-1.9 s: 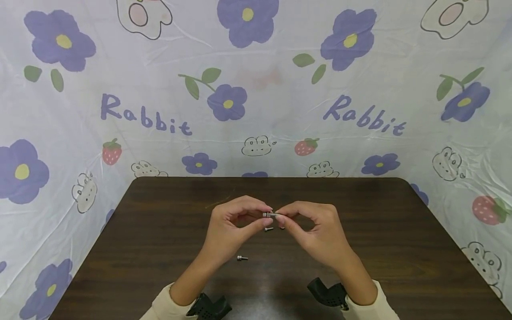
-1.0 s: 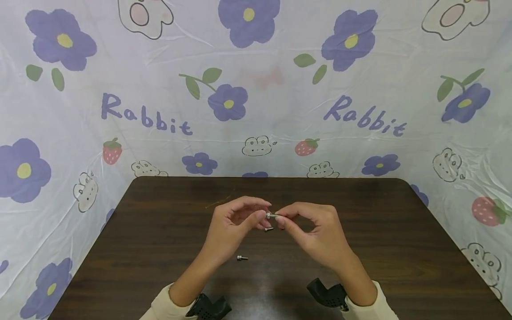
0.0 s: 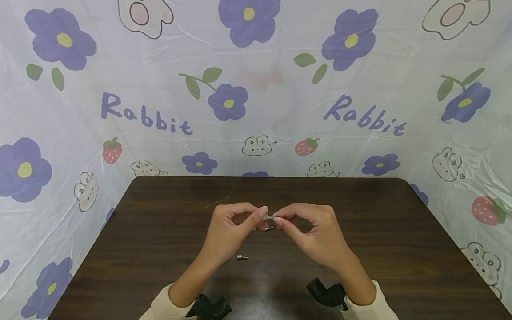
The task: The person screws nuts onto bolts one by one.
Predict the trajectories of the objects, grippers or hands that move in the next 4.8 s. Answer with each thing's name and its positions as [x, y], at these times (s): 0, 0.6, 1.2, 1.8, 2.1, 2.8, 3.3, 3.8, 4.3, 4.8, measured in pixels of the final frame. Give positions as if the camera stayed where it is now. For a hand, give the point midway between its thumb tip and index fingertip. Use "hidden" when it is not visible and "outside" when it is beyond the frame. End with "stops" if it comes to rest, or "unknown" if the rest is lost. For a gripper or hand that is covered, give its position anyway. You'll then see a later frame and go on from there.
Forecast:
silver bolt: [270, 217] [271, 215] [271, 217] [271, 215] [273, 216] [270, 214] [262, 218] [256, 230] [249, 237] [244, 239]
silver hex nut: [266, 217] [268, 215] [267, 217] [268, 215] [270, 216] [267, 214] [259, 218] [253, 230] [246, 237] [242, 239]
left hand: [269, 210] [274, 212] [270, 210] [274, 211] [272, 210] [269, 207] [263, 214] [257, 225] [251, 231] [248, 233]
right hand: [277, 217] [279, 213] [278, 215] [279, 214] [278, 214] [275, 213] [270, 217] [264, 226] [256, 233] [254, 233]

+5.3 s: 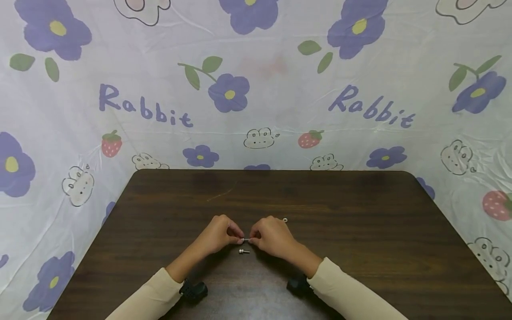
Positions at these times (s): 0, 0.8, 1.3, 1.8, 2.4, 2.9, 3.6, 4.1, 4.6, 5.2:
silver bolt: [272, 224] [272, 224] [272, 224] [274, 222] [274, 222] [276, 221] [271, 215] [266, 203] [271, 204] [273, 203]
silver hex nut: [285, 220] [285, 220] [285, 220] [286, 219] [284, 219] [284, 221] [289, 217] [288, 207] [285, 203] [281, 204]
left hand: [249, 232] [252, 228] [266, 215] [272, 217] [272, 218] [274, 217] [272, 209] [267, 198] [272, 200] [274, 200]
right hand: [254, 233] [264, 229] [286, 217] [287, 214] [284, 214] [285, 215] [288, 212] [288, 205] [284, 200] [280, 201]

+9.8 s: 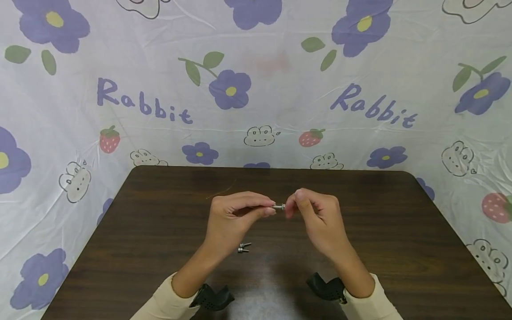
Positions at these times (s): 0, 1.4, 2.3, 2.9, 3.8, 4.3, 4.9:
right hand: [291, 198] [283, 205] [282, 205] [282, 204] [284, 200] [284, 204] [285, 207]

